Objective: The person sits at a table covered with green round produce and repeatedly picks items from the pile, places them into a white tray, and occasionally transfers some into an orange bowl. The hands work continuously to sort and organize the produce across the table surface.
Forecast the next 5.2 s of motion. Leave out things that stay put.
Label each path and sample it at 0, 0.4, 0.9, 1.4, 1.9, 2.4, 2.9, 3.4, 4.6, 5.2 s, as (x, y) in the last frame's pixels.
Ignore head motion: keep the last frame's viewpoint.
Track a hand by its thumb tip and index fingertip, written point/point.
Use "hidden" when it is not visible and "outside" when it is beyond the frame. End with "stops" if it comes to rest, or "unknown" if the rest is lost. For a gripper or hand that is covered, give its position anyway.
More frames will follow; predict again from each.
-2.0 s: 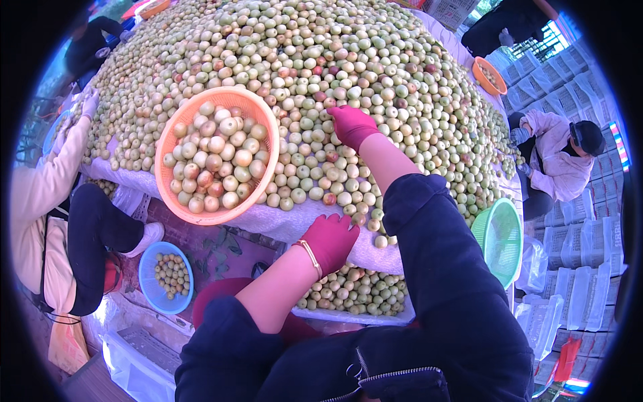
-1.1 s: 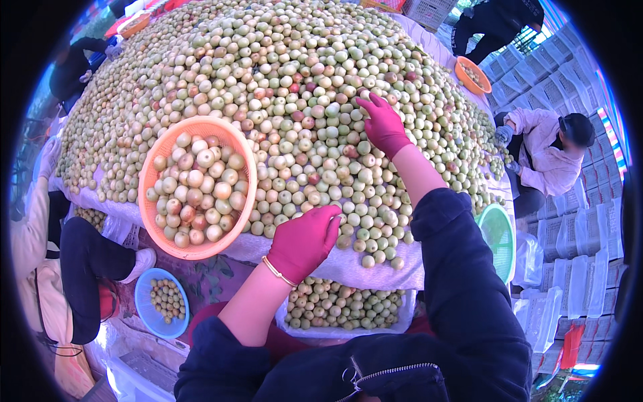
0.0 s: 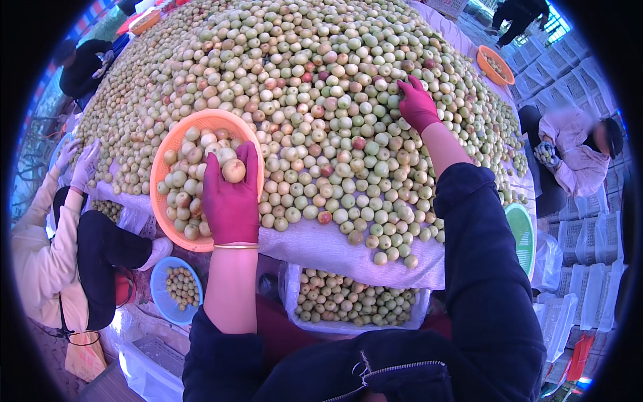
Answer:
small green plum: hidden hidden hidden hidden hidden hidden (403, 157) (512, 245) hidden hidden
left hand: (221, 166)/(224, 143) (255, 175)/(260, 157) (320, 190)/(325, 168) (316, 186)/(317, 162) (319, 185)/(317, 161) (335, 188)/(335, 167) (347, 197)/(352, 181) (314, 179)/(316, 158) (353, 216)/(356, 205) (395, 168)/(407, 151)
right hand: (403, 99)/(397, 81) (408, 111)/(408, 102) (541, 266)/(541, 262) (504, 237)/(508, 222) (429, 160)/(428, 153) (451, 157)/(454, 149) (411, 163)/(412, 152) (511, 230)/(507, 216) (425, 256)/(419, 245) (420, 247)/(420, 239)

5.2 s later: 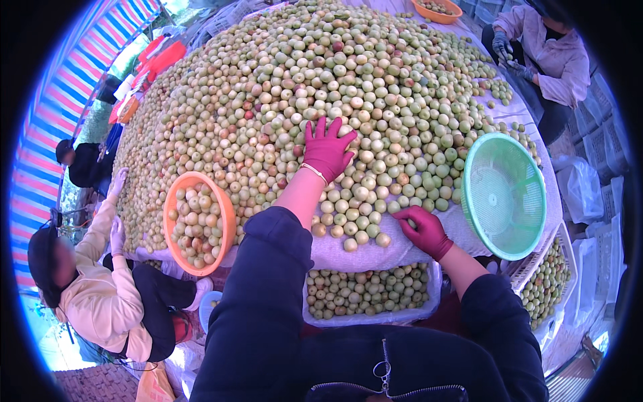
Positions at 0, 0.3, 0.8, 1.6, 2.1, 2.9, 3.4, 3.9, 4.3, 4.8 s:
handful of pale plums: hidden hidden (330, 149) (351, 117) (335, 153) (305, 223) (335, 251) (355, 269) (363, 258) (349, 253)
small green plum: hidden hidden hidden hidden hidden hidden (406, 248) (372, 264) (388, 249) hidden
left hand: (349, 155)/(353, 135) (289, 164)/(289, 152) (330, 154)/(329, 146) (366, 114)/(363, 116) (394, 119)/(394, 109) (309, 199)/(310, 190) (305, 224)/(347, 220) (342, 233)/(375, 241) (355, 235)/(382, 243) (333, 228)/(367, 229)
right hand: (398, 222)/(394, 213) (399, 224)/(396, 217) (399, 225)/(395, 219) (396, 226)/(393, 221) (395, 227)/(392, 221) (397, 217)/(394, 212) (388, 253)/(381, 234) (361, 271)/(349, 249) (366, 254)/(361, 240) (381, 242)/(366, 231)

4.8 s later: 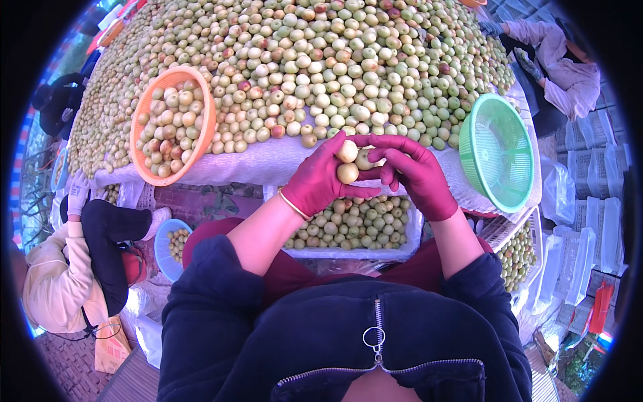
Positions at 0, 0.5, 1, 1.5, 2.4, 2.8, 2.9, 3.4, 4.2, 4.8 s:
handful of pale plums: (349, 163) (348, 168) (356, 180) (351, 167) hidden hidden hidden hidden hidden hidden
small green plum: hidden hidden hidden (393, 171) (445, 153) hidden hidden hidden hidden hidden
yellow-green plum: hidden hidden hidden hidden (378, 164) (378, 164) (378, 164) (374, 180) hidden hidden
pale yellow plum: hidden hidden hidden hidden hidden hidden hidden hidden (295, 105) (181, 93)
left hand: (338, 130)/(370, 142) (346, 141)/(366, 145) (348, 143)/(375, 156) (347, 148)/(362, 142) (214, 100)/(221, 88) (279, 99)/(279, 82) (310, 127)/(307, 98) (331, 174)/(344, 152) (294, 112)/(294, 99) (194, 91)/(185, 81)
right hand: (390, 152)/(373, 140) (381, 158)/(369, 148) (377, 161)/(365, 156) (372, 167)/(366, 151) (446, 149)/(439, 131) (530, 246)/(530, 240) (532, 261)/(538, 254) (408, 196)/(403, 165) (390, 179)/(383, 152) (390, 175)/(381, 150)

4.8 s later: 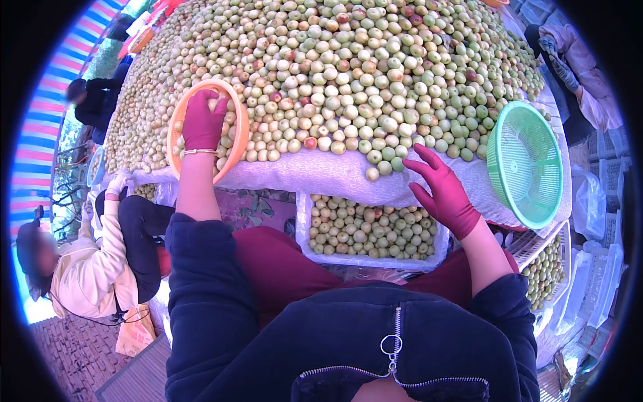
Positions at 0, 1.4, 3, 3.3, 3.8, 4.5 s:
pale green plum: hidden hidden (378, 174) (384, 192) hidden hidden
yellow-green plum: hidden hidden (367, 179) (372, 208) hidden hidden
handful of pale green plums: hidden hidden hidden hidden (321, 148) (344, 153)
left hand: (227, 103)/(217, 93) (215, 108)/(222, 91) (353, 199)/(369, 169) (331, 154)/(337, 134) (326, 150)/(321, 140) (352, 155)/(347, 150)
right hand: (416, 187)/(407, 162) (410, 191)/(401, 168) (394, 204)/(379, 178) (403, 185)/(394, 157) (398, 188)/(388, 164) (398, 189)/(387, 168)

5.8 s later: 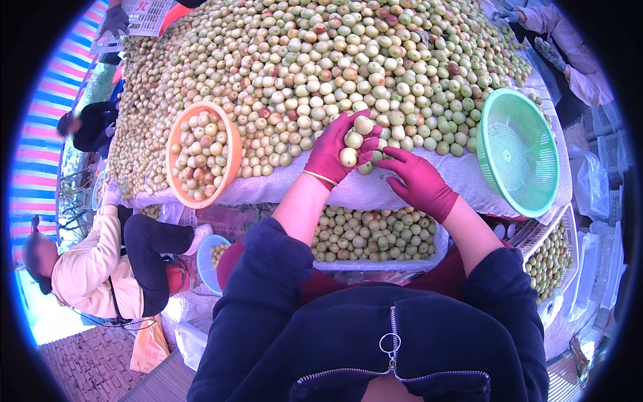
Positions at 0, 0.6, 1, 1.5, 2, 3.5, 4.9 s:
handful of pale green plums: (354, 140) (316, 153) (188, 134) hidden hidden hidden hidden
handful of yellowish plums: hidden hidden hidden hidden hidden (357, 86) (411, 52)
left hand: (354, 125)/(368, 113) (310, 131)/(320, 119) (187, 130)/(181, 126) (346, 131)/(337, 104) (328, 108)/(330, 92) (354, 91)/(354, 83) (409, 66)/(410, 59)

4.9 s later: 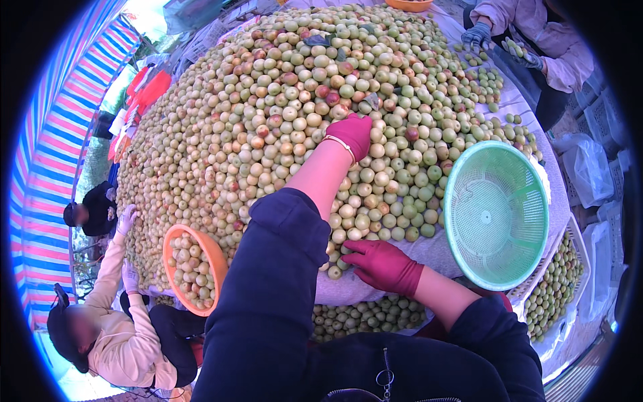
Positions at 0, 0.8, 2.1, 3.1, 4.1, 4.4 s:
handful of green and blushed plums: hidden hidden (308, 282) (232, 250) (248, 255) (250, 252)
left hand: (366, 139)/(367, 129) (225, 246)/(207, 229) (308, 285)/(310, 269) (219, 249)/(240, 226) (233, 247)/(255, 224) (232, 241)/(253, 226)
right hand: (359, 273)/(346, 260) (321, 104)/(319, 84) (280, 138)/(274, 126) (233, 260)/(221, 254) (247, 151)/(245, 142) (223, 156)/(231, 152)

